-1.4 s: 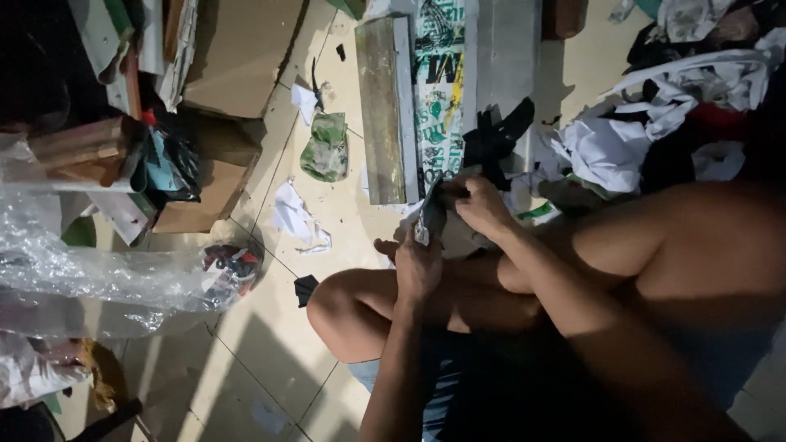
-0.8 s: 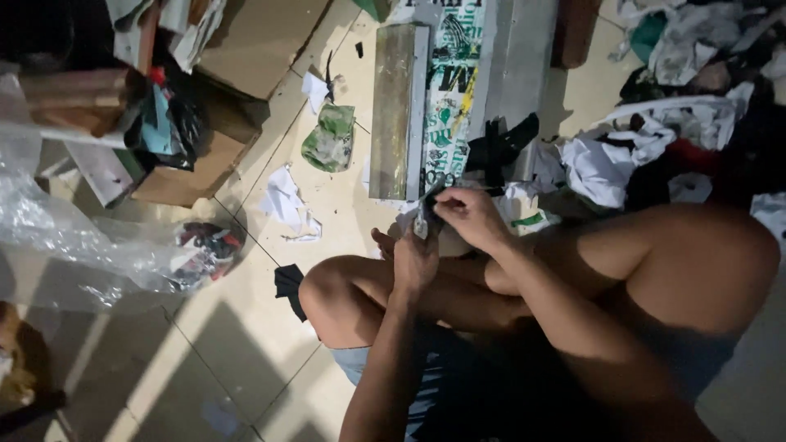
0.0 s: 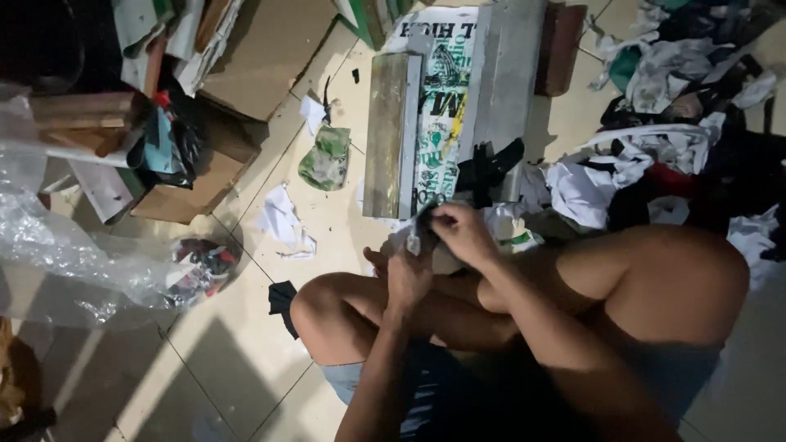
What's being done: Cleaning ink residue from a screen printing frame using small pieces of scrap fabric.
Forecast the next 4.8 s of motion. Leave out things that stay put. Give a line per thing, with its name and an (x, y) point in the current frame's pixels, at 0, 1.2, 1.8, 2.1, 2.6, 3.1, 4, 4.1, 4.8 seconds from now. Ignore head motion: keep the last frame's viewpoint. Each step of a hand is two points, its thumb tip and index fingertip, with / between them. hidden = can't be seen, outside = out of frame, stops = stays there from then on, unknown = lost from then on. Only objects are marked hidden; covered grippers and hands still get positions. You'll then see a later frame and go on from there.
small squeegee with green blade: (416, 235) (419, 208) (415, 212) (411, 211) (404, 212) (399, 215) (413, 213) (401, 216) (389, 199)
dark ink-stained fabric scrap: (429, 221) (451, 180) (432, 172) (428, 175) (421, 178) (408, 188) (428, 155) (415, 174) (475, 104)
left hand: (428, 240)/(424, 246) (428, 223)/(429, 208) (424, 218)/(429, 208) (426, 215)/(432, 205) (421, 217)/(426, 204) (416, 227)/(422, 221) (418, 232)/(418, 217) (409, 233)/(410, 219) (397, 223)/(394, 215)
right hand: (430, 222)/(431, 214) (465, 186)/(467, 183) (445, 177)/(445, 165) (423, 185)/(414, 181) (413, 188)/(420, 179) (404, 199)/(406, 193) (425, 166)/(425, 161) (414, 183)/(411, 178) (480, 105)/(483, 97)

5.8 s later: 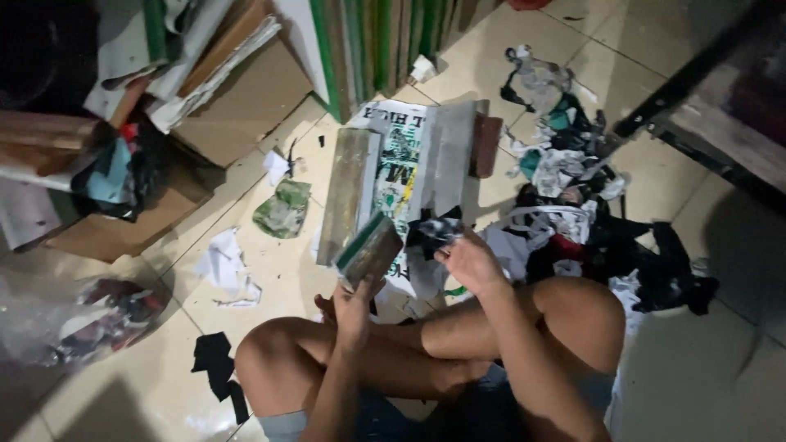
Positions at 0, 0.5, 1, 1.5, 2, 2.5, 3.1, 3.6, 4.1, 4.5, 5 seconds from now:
small squeegee with green blade: (370, 253) (370, 261) (361, 257) (385, 263) (389, 273) (383, 277) (384, 279) (384, 279) (381, 275) (382, 282) (377, 274)
dark ink-stained fabric scrap: (440, 232) (455, 229) (452, 228) (388, 220) (404, 237) (397, 254) (396, 261) (398, 251) (387, 237) (387, 247) (398, 264)
left hand: (369, 275)/(363, 264) (370, 292)/(363, 260) (339, 246)/(325, 247) (349, 229)/(339, 238) (367, 247)/(347, 247) (370, 249)/(348, 246) (361, 246)/(361, 258) (362, 242)/(359, 255) (353, 238)/(348, 246) stops
right hand: (455, 237)/(453, 228) (475, 236)/(469, 229) (472, 227)/(473, 226) (399, 206)/(404, 208) (416, 236)/(418, 233) (399, 256)/(399, 255) (396, 258)/(396, 255) (394, 254)/(396, 253) (389, 244)/(388, 241) (388, 243)/(387, 243) (393, 266)/(393, 265)

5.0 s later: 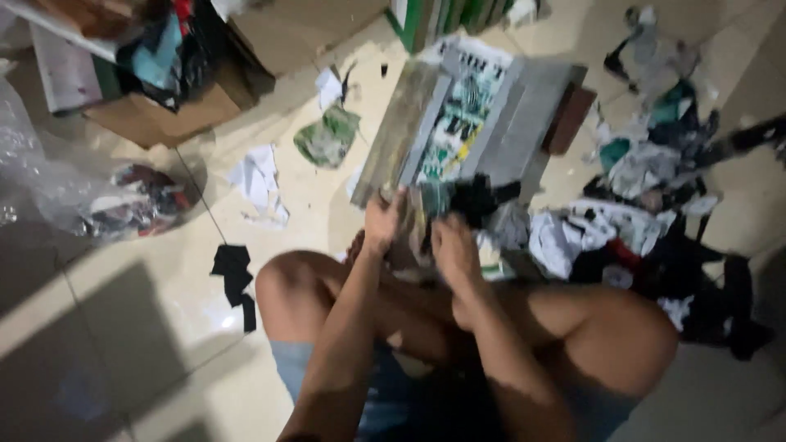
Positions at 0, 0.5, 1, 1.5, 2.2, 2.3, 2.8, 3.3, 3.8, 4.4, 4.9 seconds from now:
small squeegee with green blade: (415, 231) (415, 231) (420, 239) (404, 220) (404, 220) (403, 220) (404, 223) (420, 232) (424, 236) (423, 227) (430, 223)
dark ink-stained fabric scrap: (438, 226) (433, 196) (433, 194) (432, 242) (436, 244) (438, 237) (447, 235) (445, 254) (471, 233) (460, 248) (468, 241)
left hand: (402, 183)/(392, 193) (404, 178)/(379, 182) (405, 187)/(391, 198) (382, 184)/(382, 194) (380, 183)/(385, 197) (379, 181)/(383, 197) (376, 190)/(380, 205) (396, 197)/(392, 209) (404, 197)/(382, 202) (398, 188)/(387, 194) (402, 198)/(401, 197)
right hand: (433, 227)/(432, 226) (431, 204)/(433, 207) (432, 194)/(431, 194) (434, 244)/(430, 242) (442, 251)/(439, 249) (452, 252)/(448, 244) (462, 236)/(464, 227) (438, 262)/(441, 246) (463, 249)/(464, 243) (451, 245)/(456, 237) (458, 238)/(467, 232)

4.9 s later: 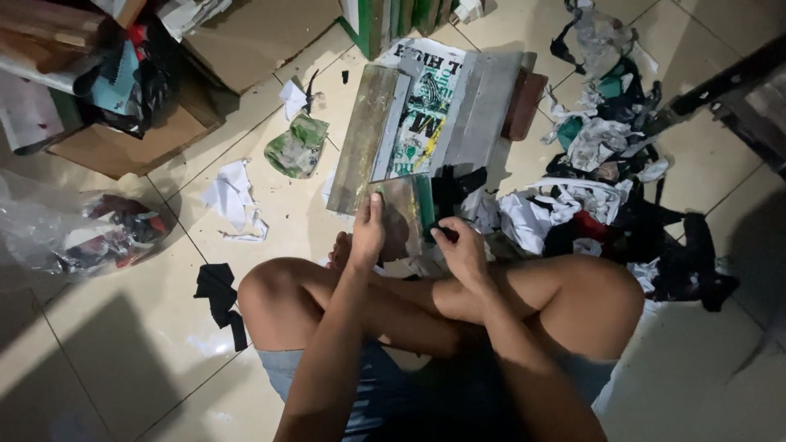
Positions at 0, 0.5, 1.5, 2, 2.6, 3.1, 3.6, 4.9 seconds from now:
small squeegee with green blade: (403, 217) (398, 217) (389, 214) (400, 222) (389, 210) (399, 226) stops
dark ink-stained fabric scrap: (442, 231) (429, 227) (434, 233) (435, 217) (432, 235) (433, 217) stops
left hand: (373, 196)/(372, 196) (372, 192)/(367, 199) (362, 190)/(350, 200) (376, 189)/(360, 197) (363, 188)/(353, 193) (382, 191)/(365, 196) (383, 192)/(363, 197) (384, 194)/(362, 203)
right hand: (432, 229)/(440, 222) (422, 233)/(423, 227) (430, 230)/(434, 223) (431, 221)/(433, 222) (425, 229)/(428, 231) (428, 216)/(432, 217) (440, 225)/(443, 218) (438, 232)/(439, 225)

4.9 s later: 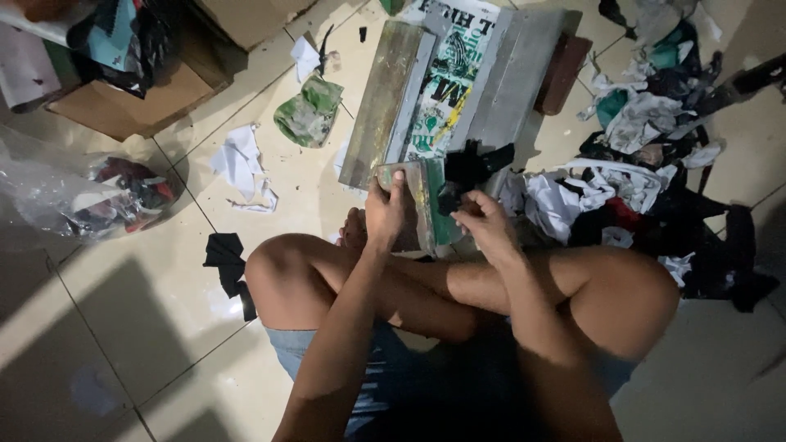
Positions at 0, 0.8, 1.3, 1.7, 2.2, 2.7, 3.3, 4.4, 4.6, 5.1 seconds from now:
small squeegee with green blade: (416, 204) (417, 206) (413, 207) (413, 208) (419, 213) (416, 202) (409, 186) (419, 193) (428, 179) (412, 160)
dark ink-stained fabric scrap: (454, 200) (448, 197) (440, 185) (440, 175) (447, 174) (447, 177) (439, 177) (446, 146) (470, 131) (475, 189)
left hand: (401, 170)/(376, 177) (405, 173)/(391, 175) (394, 171)/(377, 176) (393, 171)/(378, 173) (401, 173)/(388, 176) (401, 163)/(386, 167) (390, 150)/(367, 152) (406, 154)/(385, 156) (425, 140)/(413, 143) (393, 158)/(376, 147)
right hand: (456, 212)/(457, 203) (453, 206)/(456, 201) (445, 196)/(448, 203) (441, 185)/(445, 194) (440, 183)/(447, 195) (438, 189)/(446, 201) (430, 178)/(439, 188) (447, 143)/(452, 155) (466, 133)/(471, 141) (488, 189)/(490, 189)

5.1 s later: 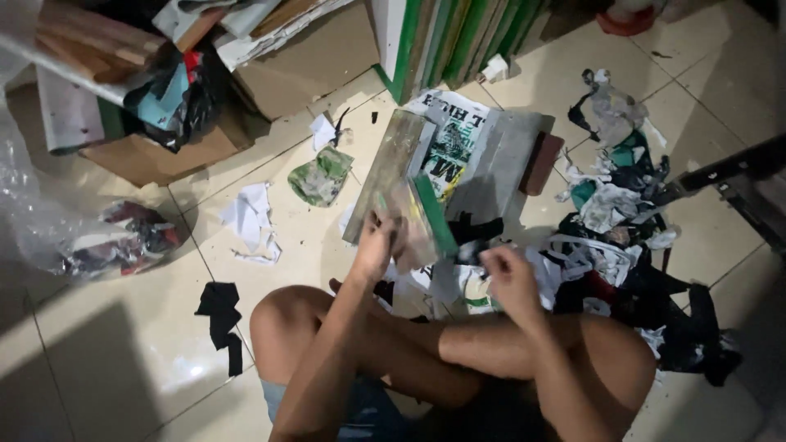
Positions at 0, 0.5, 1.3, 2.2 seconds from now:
dark ink-stained fabric scrap: (472, 253) (471, 257) (467, 249) (555, 221)
left hand: (402, 221)/(385, 210) (395, 211)/(379, 206) (386, 219)/(375, 218) (400, 222)/(400, 231)
right hand: (484, 254)/(485, 254) (474, 256)/(479, 251) (473, 253)/(478, 247) (586, 222)/(584, 212)

